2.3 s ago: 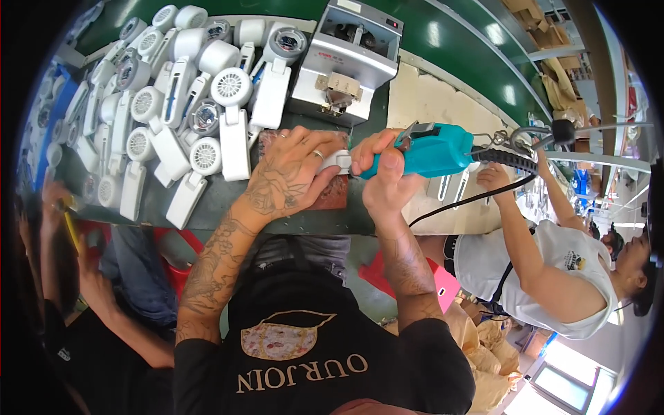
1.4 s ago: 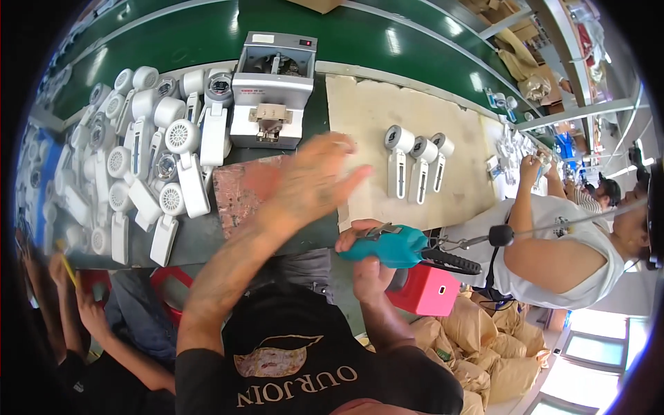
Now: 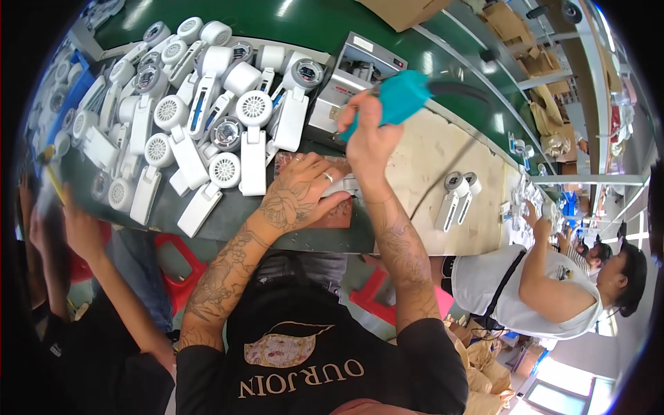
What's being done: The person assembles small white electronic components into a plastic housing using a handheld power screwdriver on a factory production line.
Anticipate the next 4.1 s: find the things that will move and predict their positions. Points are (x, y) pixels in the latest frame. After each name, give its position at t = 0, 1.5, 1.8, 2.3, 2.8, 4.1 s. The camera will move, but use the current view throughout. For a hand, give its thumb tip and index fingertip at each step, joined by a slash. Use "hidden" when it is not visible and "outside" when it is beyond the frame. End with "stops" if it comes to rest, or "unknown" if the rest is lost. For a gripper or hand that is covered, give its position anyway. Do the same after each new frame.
teal power screwdriver: (392, 102) (431, 151) (421, 154) (432, 138) (413, 109) (460, 232)
white handheld fan: (347, 186) (349, 184) (350, 185) (349, 184) (346, 185) (358, 207)
left hand: (345, 195)/(344, 169) (342, 196)/(344, 171) (345, 195)/(342, 172) (344, 196)/(344, 170) (336, 190)/(338, 172) (342, 220)/(347, 202)
right hand: (373, 98)/(361, 101) (415, 147)/(392, 133) (402, 152)/(381, 145) (410, 128)/(389, 122) (392, 104)/(375, 102) (467, 238)/(432, 207)

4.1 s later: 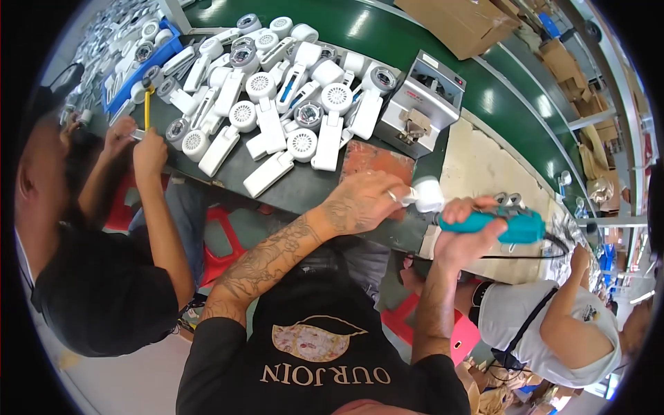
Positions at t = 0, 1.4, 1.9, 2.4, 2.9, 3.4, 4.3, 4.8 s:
teal power screwdriver: (500, 224) (458, 278) (488, 272) (500, 228) (480, 181) (483, 181) (481, 187) (481, 189)
white handheld fan: (496, 212) (496, 212) (477, 210) (407, 196) (401, 198) stops
left hand: (394, 206)/(401, 190) (494, 230)/(486, 207) (470, 214)/(473, 203) (393, 198)/(399, 184) (395, 204)/(390, 190) stops
right hand: (506, 228)/(476, 200) (438, 272)/(447, 258) (471, 272)/(472, 252) (492, 231)/(465, 198) (470, 183)/(445, 160) (474, 184)/(446, 160) (467, 189)/(442, 161) (465, 190)/(442, 161)

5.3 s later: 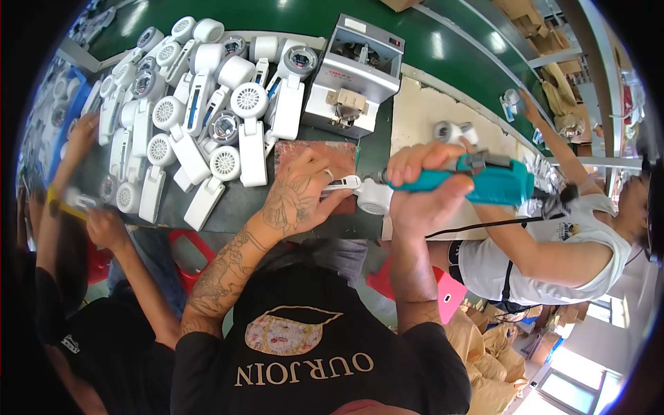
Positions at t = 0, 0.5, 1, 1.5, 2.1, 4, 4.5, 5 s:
teal power screwdriver: (473, 179) (402, 88) (422, 131) (415, 132) (401, 87) (476, 167) (447, 148) (431, 151)
white handheld fan: (353, 186) (349, 177) (348, 174) (349, 174) (348, 175) (150, 138) hidden hidden
left hand: (344, 191)/(348, 172) (347, 190)/(348, 160) (345, 187)/(347, 157) (346, 187)/(347, 157) (339, 182)/(345, 159) (160, 161)/(146, 148) (78, 125)/(48, 113) (331, 190)/(328, 171)
right hand: (472, 185)/(426, 151) (370, 79)/(368, 81) (397, 125)/(381, 117) (386, 129)/(375, 132) (369, 78)/(368, 79) (482, 164)/(455, 133) (447, 146)/(430, 117) (419, 148)/(411, 121)

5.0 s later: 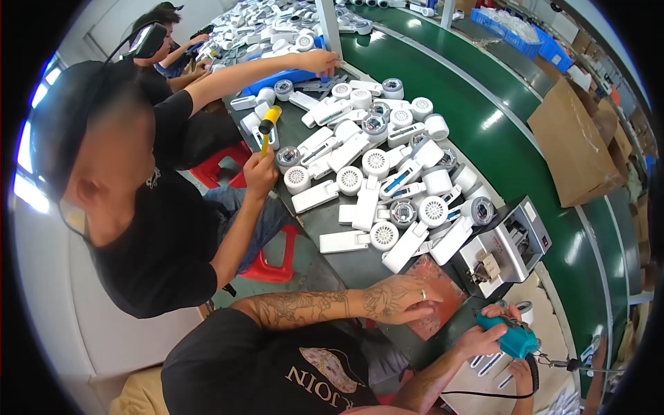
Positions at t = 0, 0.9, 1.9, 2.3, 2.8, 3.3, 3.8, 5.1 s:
teal power screwdriver: (509, 336) (456, 408) (536, 313) (526, 275) (531, 344) (514, 333) (511, 328) (507, 343)
white handheld fan: hidden (496, 318) (450, 318) (445, 311) (453, 326) (449, 316) stops
left hand: (428, 311)/(438, 298) (490, 349)/(490, 319) (444, 315)/(453, 307) (438, 319)/(451, 300) (443, 332)/(456, 314) (439, 322)/(455, 302) (439, 322)/(453, 302) (442, 314)/(450, 302)
right hand: (505, 328)/(515, 305) (449, 394)/(461, 381) (530, 307)/(522, 280) (514, 260)/(509, 255) (528, 349)/(529, 309) (505, 328)/(503, 302) (498, 317)/(491, 303) (498, 335)/(494, 312)

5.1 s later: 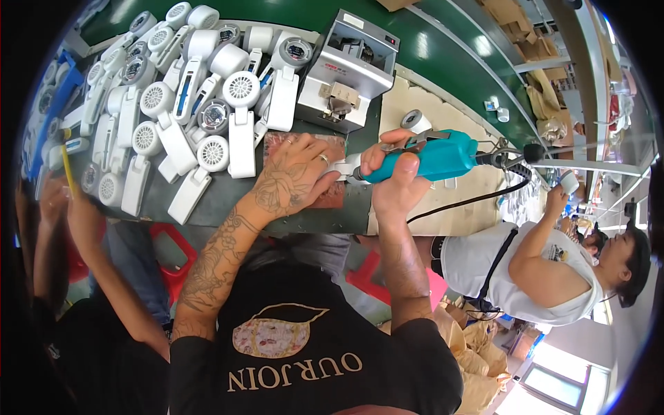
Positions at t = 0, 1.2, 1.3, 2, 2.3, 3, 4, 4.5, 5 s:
teal power screwdriver: (427, 159) (442, 234) (439, 235) (446, 255) (446, 235) (400, 82) (413, 140) (421, 97) (414, 108)
white handheld fan: hidden (420, 145) (420, 145) (406, 136) (372, 174) (342, 175) (340, 170) stops
left hand: (334, 175)/(332, 158) (127, 113)/(111, 97) (126, 109)/(109, 93) (403, 149)/(396, 132) (365, 182)/(361, 166) (340, 181)/(341, 157) (340, 181)/(337, 154) (333, 176)/(336, 153) (329, 176)/(334, 153)
right hand: (411, 159)/(386, 137) (447, 253)/(420, 216) (437, 250)/(410, 212) (441, 268)/(418, 229) (443, 248)/(410, 208) (375, 75)/(364, 72) (390, 136)/(375, 130) (391, 84)/(379, 79) (386, 97)/(375, 94)

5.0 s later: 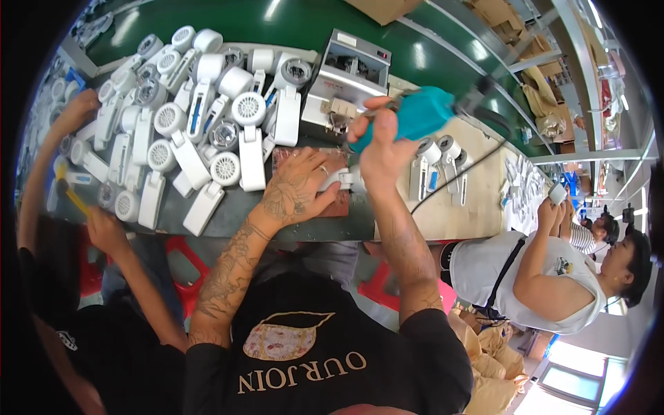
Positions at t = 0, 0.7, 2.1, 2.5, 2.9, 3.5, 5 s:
teal power screwdriver: (411, 117) (419, 164) (437, 264) (444, 232) (433, 182) (423, 179) (395, 97)
white handheld fan: (422, 166) hidden (418, 159) (362, 183) (347, 190) (346, 189) (349, 184)
left hand: (337, 185)/(340, 163) (339, 186)/(344, 164) (419, 178)/(409, 158) (349, 191)/(353, 177) (344, 195)/(343, 176) (341, 196)/(335, 181) (347, 194)/(343, 169)
right hand: (385, 109)/(375, 107) (394, 162)/(380, 157) (423, 272)/(410, 240) (431, 242)/(406, 210) (422, 193)/(392, 154) (408, 192)/(383, 149) (370, 90)/(362, 90)

